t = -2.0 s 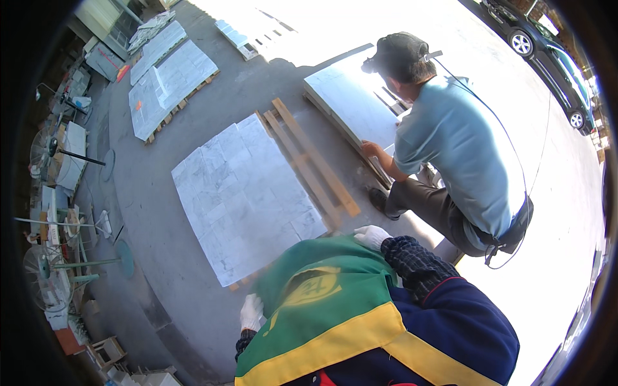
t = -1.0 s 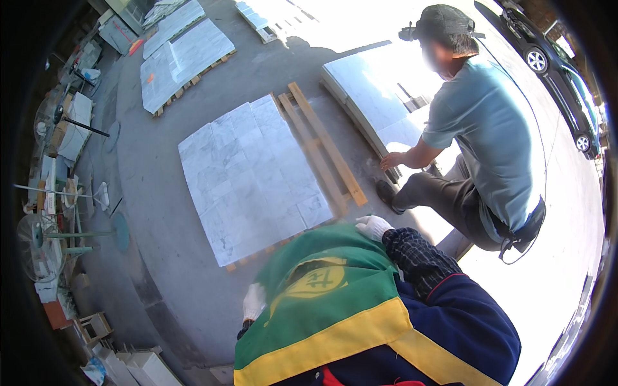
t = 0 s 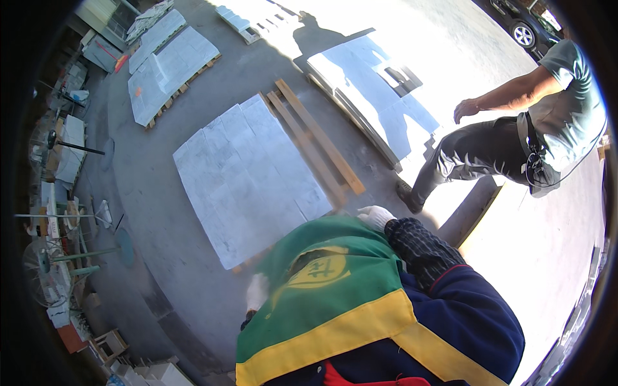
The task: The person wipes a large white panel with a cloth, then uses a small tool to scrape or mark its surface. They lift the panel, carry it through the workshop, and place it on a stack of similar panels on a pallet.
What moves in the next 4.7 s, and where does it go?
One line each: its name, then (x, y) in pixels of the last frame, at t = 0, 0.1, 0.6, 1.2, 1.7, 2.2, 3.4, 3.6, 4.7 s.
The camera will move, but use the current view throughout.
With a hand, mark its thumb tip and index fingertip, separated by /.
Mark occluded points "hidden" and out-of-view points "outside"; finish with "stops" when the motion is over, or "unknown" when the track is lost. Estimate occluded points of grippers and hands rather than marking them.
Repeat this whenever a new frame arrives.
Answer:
left hand: (261, 280)/(264, 280) (261, 279)/(264, 279) (261, 280)/(262, 279) (266, 307)/(272, 305) (265, 328)/(271, 322) (281, 355)/(286, 352) (189, 337)/(192, 337) (162, 324)/(164, 324) (95, 219)/(101, 216)
right hand: (357, 220)/(356, 212) (356, 220)/(354, 212) (354, 222)/(352, 216) (357, 219)/(357, 218) (335, 242)/(332, 240) (287, 264)/(290, 259) (182, 272)/(186, 266) (183, 241)/(187, 239) (150, 184)/(152, 182)

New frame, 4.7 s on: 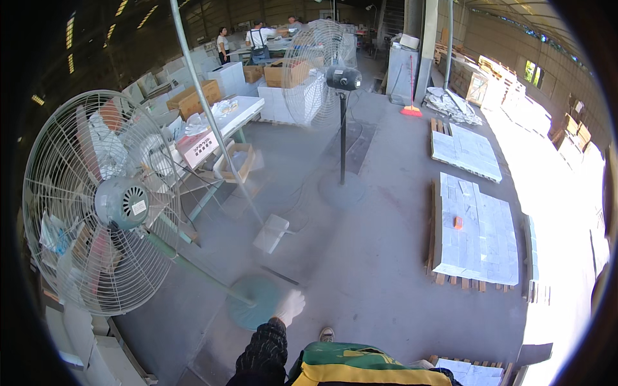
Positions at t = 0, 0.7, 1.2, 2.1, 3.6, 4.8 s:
left hand: (292, 290)/(300, 293) (339, 235)/(340, 239) (364, 177)/(364, 184) (359, 136)/(358, 143) (287, 143)/(288, 150) (214, 133)/(212, 137)
right hand: (405, 364)/(404, 361) (447, 234)/(444, 239) (434, 216)/(433, 217) (388, 104)/(387, 104) (292, 105)/(290, 110) (225, 104)/(228, 106)

